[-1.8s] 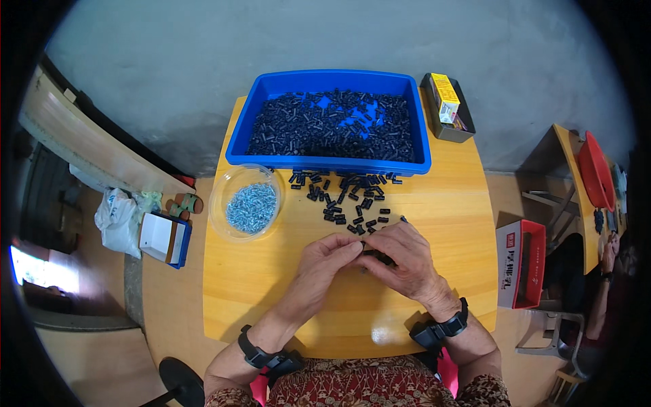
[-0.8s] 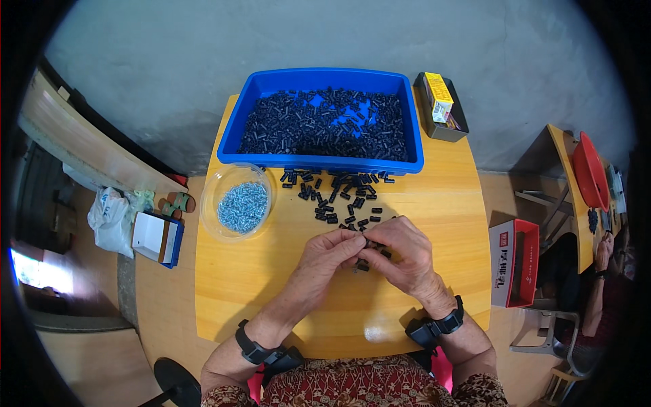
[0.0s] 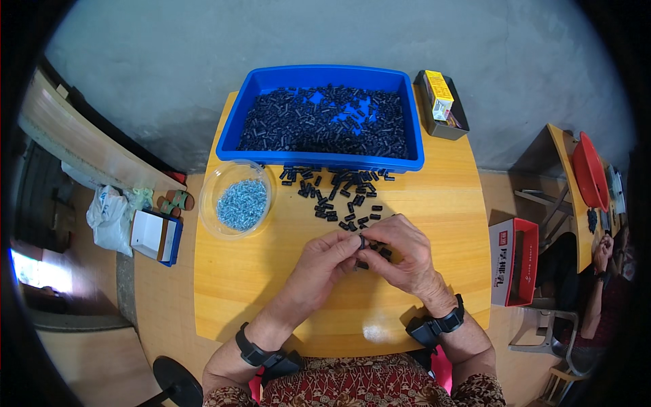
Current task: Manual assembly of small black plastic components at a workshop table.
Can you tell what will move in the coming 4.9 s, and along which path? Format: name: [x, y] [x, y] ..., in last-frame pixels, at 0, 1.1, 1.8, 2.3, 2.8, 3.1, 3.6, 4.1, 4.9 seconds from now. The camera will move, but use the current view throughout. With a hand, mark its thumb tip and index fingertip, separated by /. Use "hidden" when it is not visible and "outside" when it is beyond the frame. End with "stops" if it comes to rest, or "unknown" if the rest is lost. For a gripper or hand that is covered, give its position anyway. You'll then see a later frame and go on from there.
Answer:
small black plastic piece: [362, 242] [321, 236] [313, 233] stops
pile of loose black plastic pieces: [351, 203] [351, 203] [341, 220] [330, 226] [332, 210] [335, 220] [350, 210] [363, 225] [357, 215]
left hand: [353, 240]/[365, 242] [321, 244]/[322, 238] [310, 241]/[313, 236] [312, 237]/[312, 231] stops
right hand: [365, 250]/[368, 231] [392, 233]/[406, 191] [365, 262]/[370, 215] [356, 253]/[356, 206] [331, 244]/[325, 209] [344, 261]/[337, 221] [345, 283]/[332, 242] [411, 224]/[404, 193] [320, 222]/[312, 187]

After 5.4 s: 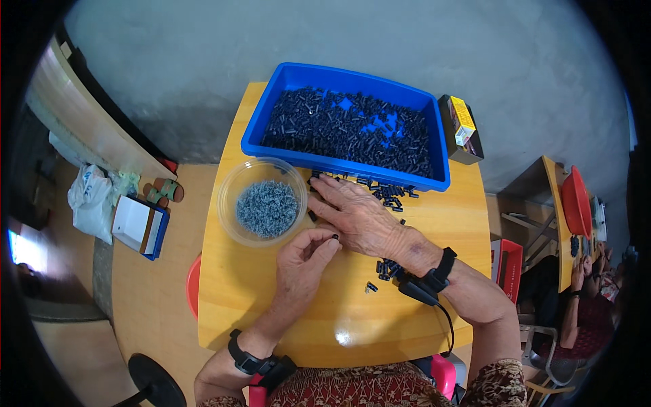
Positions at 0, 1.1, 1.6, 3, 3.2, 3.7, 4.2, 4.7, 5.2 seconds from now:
small black plastic piece: [336, 237] [355, 251] [360, 256] [356, 257] [356, 256] [356, 256] [357, 257] [358, 255] [356, 251]
pile of loose black plastic pieces: [384, 203] [371, 213] [380, 220] [384, 220] [384, 220] [384, 217] [375, 221] stops
left hand: [337, 243]/[337, 236] [354, 258]/[351, 251] [357, 264]/[354, 256] [354, 264]/[352, 257] stops
right hand: [326, 227]/[314, 197] [387, 238]/[385, 209] [404, 239]/[404, 212] [422, 217]/[426, 188] [423, 206]/[425, 182] [406, 206]/[405, 189] [371, 189]/[375, 183] [377, 201]/[378, 197] [398, 269]/[399, 264]

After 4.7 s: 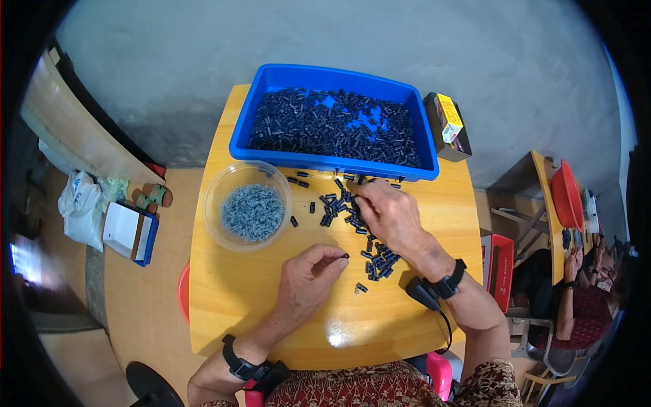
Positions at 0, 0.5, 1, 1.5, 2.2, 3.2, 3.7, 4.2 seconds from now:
small black plastic piece: hidden [376, 258] [354, 260] [349, 257] [358, 263] [382, 283] hidden hidden
left hand: [344, 262]/[341, 256] [341, 259]/[341, 253] [341, 259]/[342, 250] [342, 258]/[341, 246] [337, 260]/[341, 249] [334, 253]/[338, 245] [336, 259]/[339, 248] [334, 253]/[337, 244]
right hand: [363, 201]/[364, 196] [387, 268]/[388, 263] [359, 268]/[361, 259] [351, 264]/[355, 258] [363, 269]/[365, 262] [390, 287]/[390, 279] [380, 267]/[379, 258] [363, 297]/[364, 289]

